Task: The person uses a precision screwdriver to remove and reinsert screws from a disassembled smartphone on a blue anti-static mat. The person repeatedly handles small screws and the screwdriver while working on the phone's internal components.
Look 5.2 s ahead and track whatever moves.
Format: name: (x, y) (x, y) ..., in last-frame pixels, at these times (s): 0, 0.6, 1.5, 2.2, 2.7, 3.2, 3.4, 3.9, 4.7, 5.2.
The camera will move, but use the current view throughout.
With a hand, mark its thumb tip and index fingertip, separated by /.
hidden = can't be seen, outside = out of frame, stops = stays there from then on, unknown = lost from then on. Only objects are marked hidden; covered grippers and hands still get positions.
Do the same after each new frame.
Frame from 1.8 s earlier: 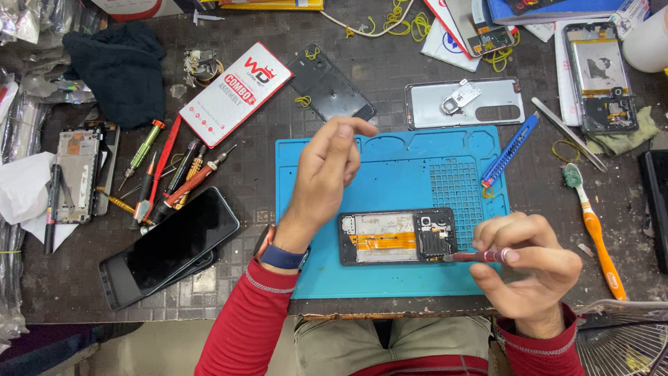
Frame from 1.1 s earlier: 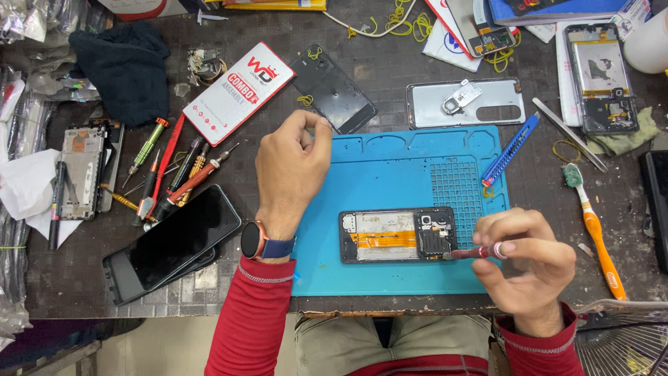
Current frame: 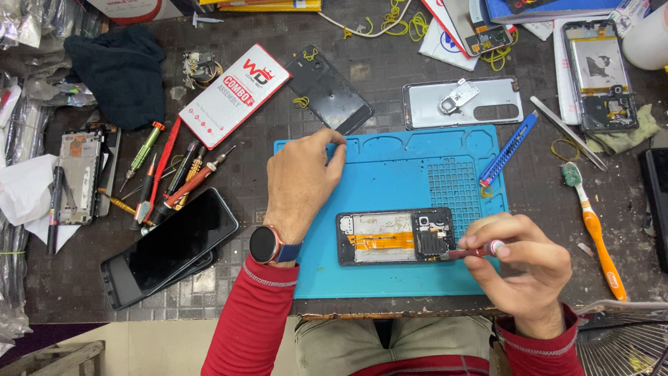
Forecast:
red precision screwdriver: (472, 252) (475, 250) (470, 245) (453, 262) (484, 233) (502, 176) (486, 126) (458, 144) (429, 152) (423, 152)
left hand: (342, 147)/(340, 142) (337, 142)/(329, 140) (348, 135)/(361, 152) (365, 157)/(373, 177) (371, 161)/(382, 177) (378, 164)/(383, 191) (382, 166)/(375, 199) (373, 159)/(379, 185) (376, 155)/(385, 179) (375, 156)/(388, 179)
right hand: (468, 258)/(507, 247) (467, 252)/(508, 243) (457, 256)/(494, 237) (449, 268)/(464, 252) (473, 241)/(523, 210) (480, 181)/(576, 151) (459, 131)/(556, 100) (434, 147)/(509, 119) (411, 159)/(463, 128) (407, 158)/(451, 130)

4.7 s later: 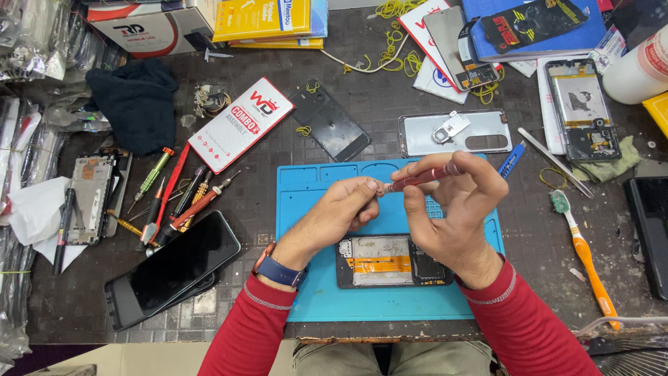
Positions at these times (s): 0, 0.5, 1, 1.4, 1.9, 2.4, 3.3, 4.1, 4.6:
red precision screwdriver: (423, 176) (418, 177) (416, 177) (415, 178) (417, 175) (435, 175) (417, 202) (420, 215) (430, 217)
left hand: (374, 179)/(383, 202) (374, 180)/(386, 202) (373, 184)/(381, 204) (375, 185)/(382, 204) (375, 185)/(384, 206) (377, 186)/(396, 192) (376, 186)/(389, 202) stops
right hand: (407, 183)/(452, 156) (403, 182)/(441, 157) (400, 186)/(438, 159) (400, 186)/(438, 158) (402, 185)/(439, 151) (429, 182)/(450, 137) (414, 215)/(406, 186) (414, 233)/(407, 214) (407, 228)/(402, 213)

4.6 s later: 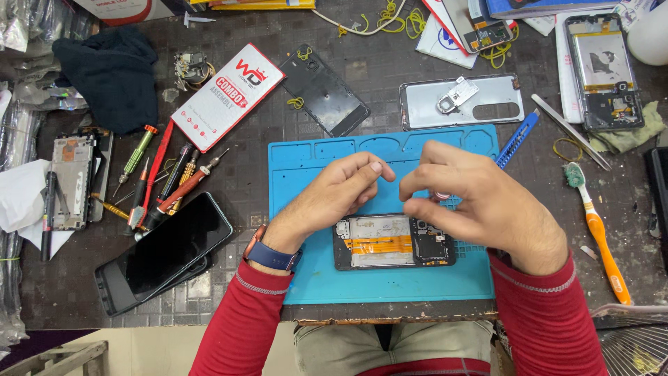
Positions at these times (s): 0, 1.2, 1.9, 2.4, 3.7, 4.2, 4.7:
left hand: (378, 165)/(392, 181) (378, 170)/(390, 181) (344, 139)/(357, 149) (256, 109)/(276, 117) (278, 114)/(295, 121) (282, 115)/(297, 121) (283, 117)/(299, 123)
right hand: (410, 210)/(404, 194) (410, 227)/(375, 191) (435, 213)/(399, 194) (393, 221)/(390, 202) (431, 220)/(445, 205) (411, 210)/(441, 200) (408, 220)/(403, 199)

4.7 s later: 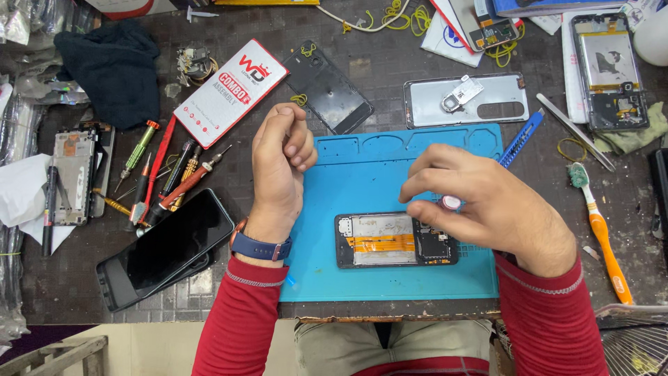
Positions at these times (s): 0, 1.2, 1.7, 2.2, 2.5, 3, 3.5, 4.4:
red precision screwdriver: (444, 205) (434, 190) (440, 193) (428, 220) (437, 192) (474, 138) (472, 136) (437, 185)
left hand: (285, 112)/(301, 118) (286, 112)/(298, 121) (319, 130)/(317, 140) (316, 136)/(310, 140) (321, 138)/(315, 141) (327, 148)/(320, 142) (344, 139)/(342, 140) (388, 166)/(393, 165)
right hand: (410, 217)/(406, 196) (434, 191)/(417, 168) (420, 206)/(412, 179) (432, 229)/(384, 200) (414, 211)/(400, 178) (443, 143)/(459, 109) (437, 129)/(448, 112) (402, 165)/(409, 159)

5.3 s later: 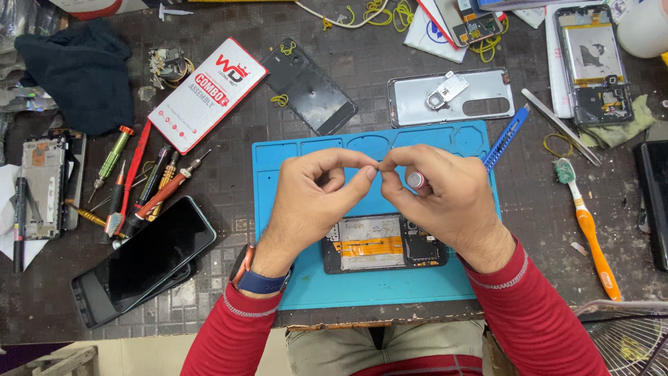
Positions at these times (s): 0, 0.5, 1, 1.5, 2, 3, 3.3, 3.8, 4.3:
red precision screwdriver: (415, 181) (414, 178) (412, 183) (414, 181) (406, 185) (419, 176) (424, 171) (428, 171) (431, 169)
left hand: (368, 175)/(371, 166) (368, 176)/(367, 167) (367, 174)/(364, 168) (369, 172)/(367, 165) (370, 174)/(368, 167) (297, 132)/(300, 132) (254, 132)/(268, 135) (279, 129)/(286, 144) (309, 138)/(304, 145)
right hand: (387, 174)/(391, 165) (385, 175)/(390, 164) (381, 172)/(384, 163) (381, 169)/(389, 163) (379, 171)/(389, 165) (397, 168)/(406, 166) (404, 163)/(412, 161) (410, 164)/(417, 163) (418, 163)/(417, 165)

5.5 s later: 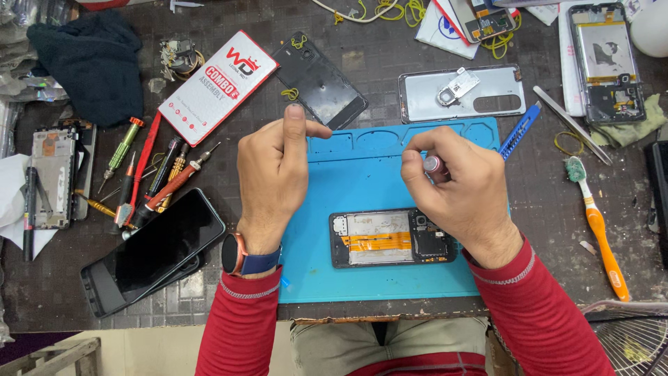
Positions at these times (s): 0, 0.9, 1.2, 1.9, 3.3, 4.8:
red precision screwdriver: (433, 166) (434, 177) (430, 180) (445, 143) (463, 138) (461, 138)
left hand: (297, 107)/(323, 133) (381, 170)/(385, 162) (377, 172)/(380, 169) (357, 149)/(360, 171) (378, 163)/(385, 185) (381, 170)/(393, 181)
right hand: (406, 150)/(415, 153) (391, 167)/(396, 158) (386, 174)/(393, 162) (429, 157)/(429, 131) (471, 137)/(478, 129) (466, 138)/(476, 125)

